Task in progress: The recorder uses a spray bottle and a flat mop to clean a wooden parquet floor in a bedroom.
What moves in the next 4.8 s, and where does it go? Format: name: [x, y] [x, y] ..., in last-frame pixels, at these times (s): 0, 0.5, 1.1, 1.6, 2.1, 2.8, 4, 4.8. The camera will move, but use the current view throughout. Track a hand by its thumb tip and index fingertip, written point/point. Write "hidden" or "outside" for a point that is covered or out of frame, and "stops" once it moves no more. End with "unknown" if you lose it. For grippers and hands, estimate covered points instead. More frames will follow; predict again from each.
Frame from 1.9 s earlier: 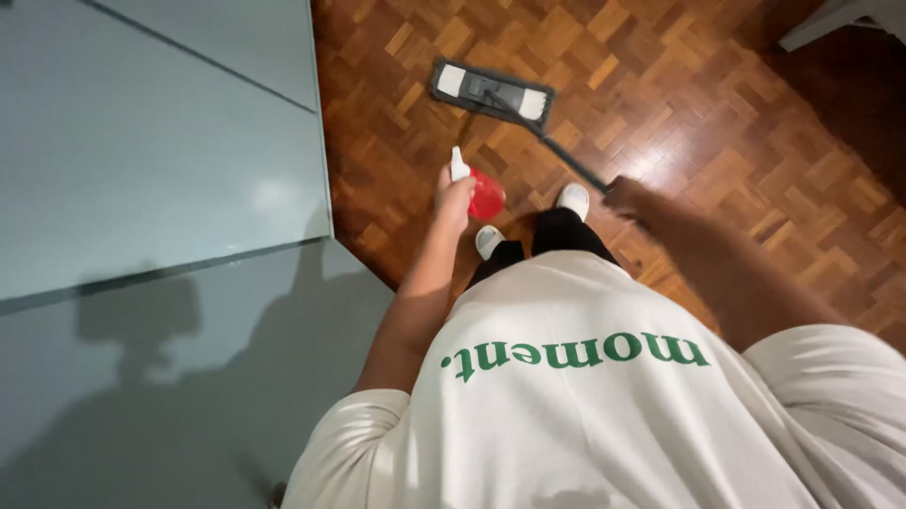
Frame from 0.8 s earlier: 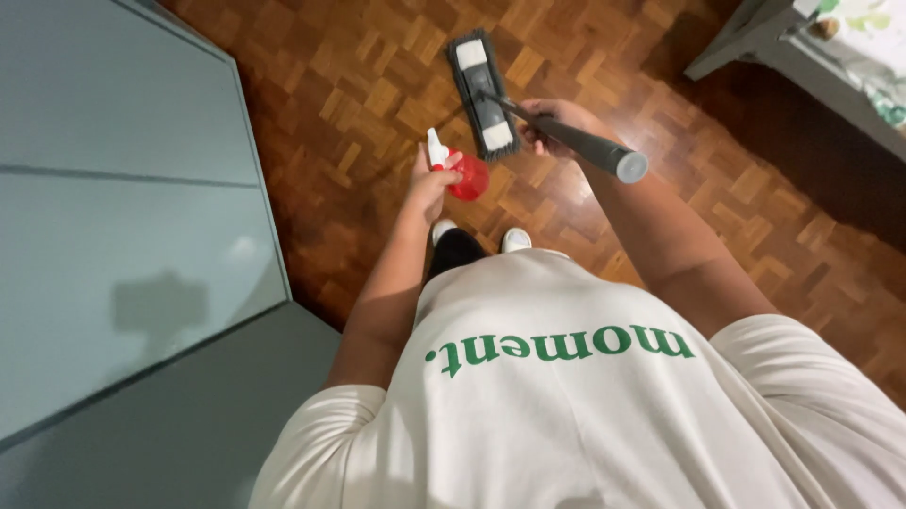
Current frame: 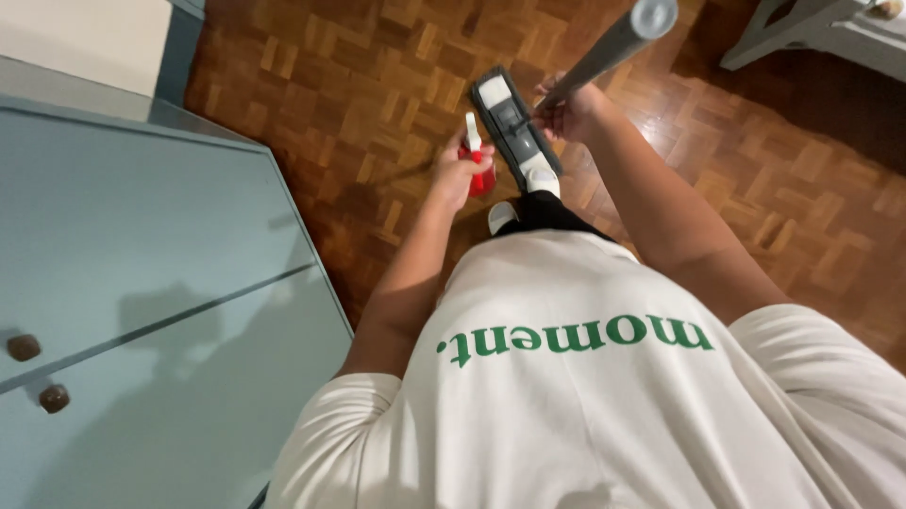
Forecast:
gray flat mop: [544, 106] [552, 144] [639, 103] [748, 23] outside outside outside outside
red spray bottle with white trigger head: [478, 168] [509, 140] [569, 93] [691, 1] outside outside outside outside
left hand: [486, 163]/[474, 127] [524, 146]/[504, 101] [613, 118]/[611, 63] [702, 40]/outside outside outside outside outside
right hand: [547, 83]/[538, 96] [529, 122]/[518, 125] [602, 74]/[603, 92] outside outside outside outside outside

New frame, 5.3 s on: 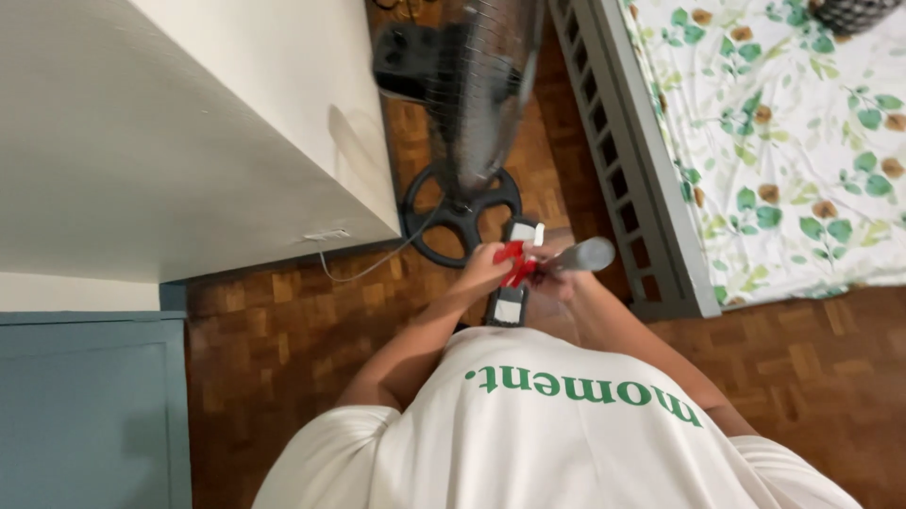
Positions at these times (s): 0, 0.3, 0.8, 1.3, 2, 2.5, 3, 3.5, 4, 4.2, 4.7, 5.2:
gray flat mop: [546, 266] [604, 277] [607, 254] [616, 197] [614, 190] [599, 199] [625, 207] [654, 179] [635, 165] [621, 169] [616, 180] [616, 181]
red spray bottle with white trigger head: [517, 262] [565, 260] [576, 242] [580, 190] [587, 192] [584, 194] [598, 212] [610, 192] [590, 198] [586, 206] [585, 212] [606, 213]
left hand: [518, 265]/[512, 258] [562, 252]/[551, 237] [563, 239]/[552, 228] [550, 218]/[535, 208] [584, 189]/[568, 186] [597, 188]/[588, 177] [598, 205]/[601, 155] [625, 176]/[603, 129] [597, 181]/[574, 153] [589, 189]/[563, 166] [588, 199]/[568, 180] [610, 200]/[585, 186]
right hand: [528, 238]/[533, 256] [583, 248]/[588, 260] [590, 238]/[596, 240] [598, 170]/[596, 184] [593, 167]/[597, 182] [580, 172]/[580, 187] [598, 201]/[602, 203] [626, 168]/[622, 174] [644, 183]/[635, 157] [636, 186]/[633, 168] [636, 201]/[631, 195] [634, 194]/[632, 190]

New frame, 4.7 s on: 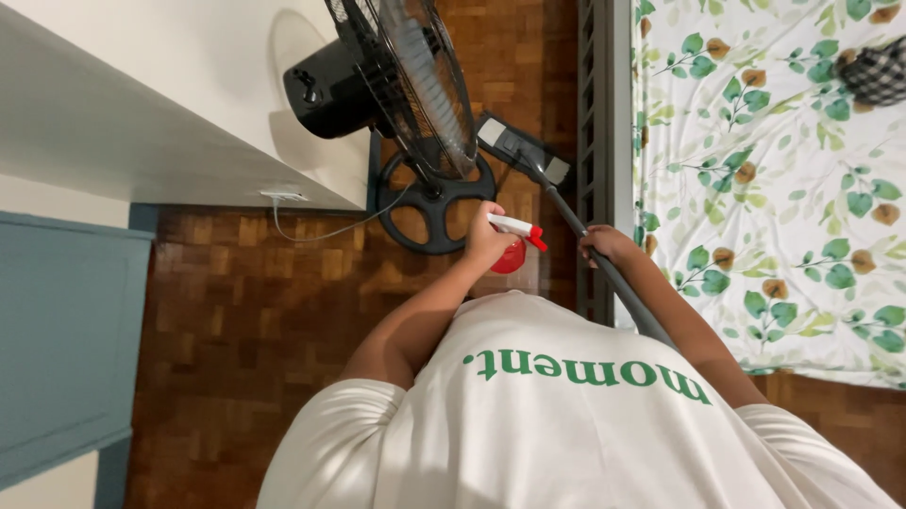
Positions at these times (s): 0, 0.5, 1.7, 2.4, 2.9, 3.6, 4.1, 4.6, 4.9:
gray flat mop: [569, 216] [575, 214] [573, 214] [568, 214] [570, 194] [614, 117] [604, 105] [586, 40] outside
red spray bottle with white trigger head: [511, 249] [528, 257] [533, 261] [538, 232] [532, 199] [561, 82] [570, 45] [533, 20] outside
left hand: [517, 236]/[502, 213] [535, 244]/[514, 224] [544, 253]/[528, 230] [552, 206]/[530, 198] [544, 175]/[538, 150] [565, 56]/[556, 18] outside outside outside
right hand: [581, 242]/[582, 234] [587, 233]/[590, 227] [587, 238]/[594, 230] [577, 240]/[577, 239] [584, 222]/[590, 216] [631, 129]/[630, 126] [619, 130]/[621, 124] [605, 60]/[607, 56] [598, 3]/[603, 1]

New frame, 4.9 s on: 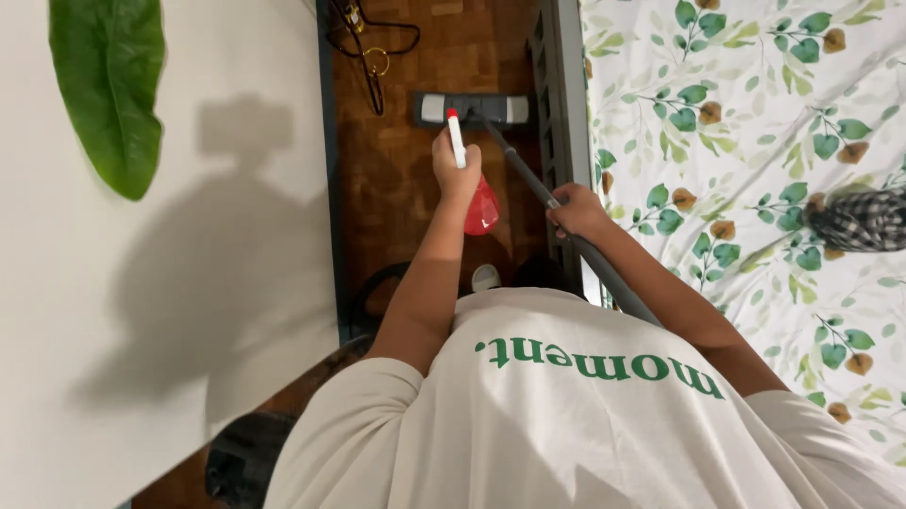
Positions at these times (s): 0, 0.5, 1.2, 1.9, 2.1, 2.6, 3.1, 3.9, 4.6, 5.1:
gray flat mop: [538, 188] [530, 119] [550, 5] outside outside outside outside outside outside outside
red spray bottle with white trigger head: [477, 198] [467, 148] [468, 34] outside outside outside outside outside outside outside
left hand: [474, 148]/[452, 124] [472, 106]/[458, 80] outside outside outside outside outside outside outside outside
right hand: [551, 215]/[557, 198] [551, 158]/[560, 170] [570, 11]/[571, 26] outside outside outside outside outside outside outside

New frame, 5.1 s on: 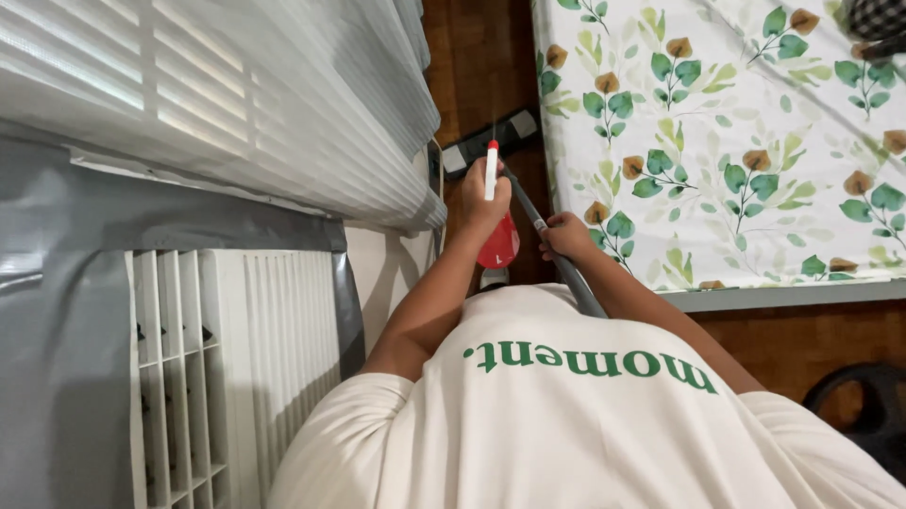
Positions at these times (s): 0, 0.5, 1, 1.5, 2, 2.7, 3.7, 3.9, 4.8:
gray flat mop: [532, 212] [530, 206] [530, 204] [534, 209] [534, 208] [533, 209] [528, 154] [511, 148] [507, 86]
red spray bottle with white trigger head: [497, 236] [497, 229] [496, 234] [495, 249] [490, 264] [487, 275] [474, 236] [470, 226] [491, 160]
left hand: [501, 180]/[500, 165] [497, 177]/[493, 157] [491, 178]/[489, 168] [490, 197]/[490, 189] [488, 211]/[487, 206] [486, 220]/[485, 214] [478, 189]/[474, 171] [473, 177]/[469, 162] [492, 116]/[486, 100]
right hand: [543, 232]/[550, 225] [546, 228]/[552, 224] [548, 226]/[553, 222] [550, 231]/[553, 227] [550, 234]/[554, 230] [550, 235]/[554, 231] [544, 198]/[548, 194] [520, 206]/[527, 203] [508, 140]/[517, 135]

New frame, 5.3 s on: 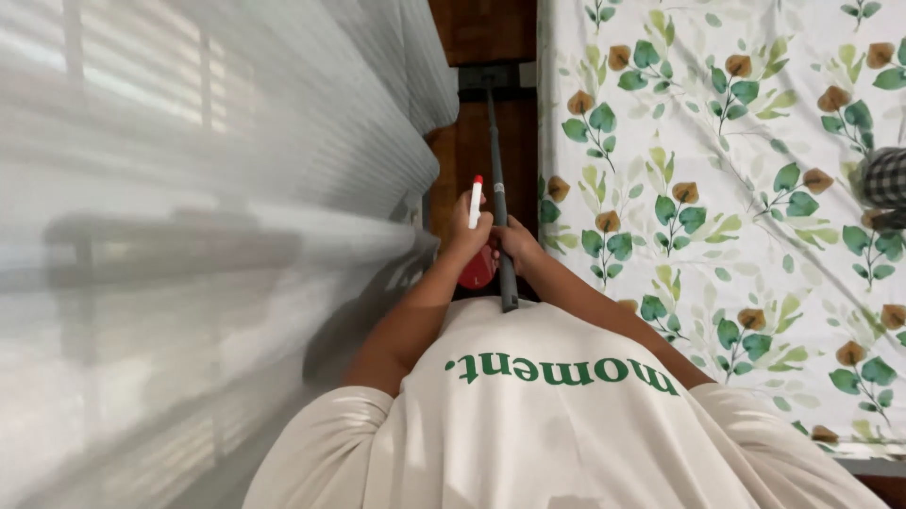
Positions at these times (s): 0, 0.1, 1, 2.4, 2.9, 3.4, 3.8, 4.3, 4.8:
gray flat mop: [497, 170] [493, 145] outside outside outside outside outside outside outside
red spray bottle with white trigger head: [477, 259] [471, 235] [449, 96] [470, 61] [458, 16] outside [472, 31] [467, 53] [471, 23]
left hand: [484, 216]/[482, 198] [479, 190]/[476, 170] [458, 57]/[456, 37] [482, 22]/[482, 2] outside outside outside [472, 13]/outside outside
right hand: [492, 227]/[504, 216] [491, 205]/[501, 197] [494, 19]/[505, 21] [584, 3]/outside outside outside outside outside outside

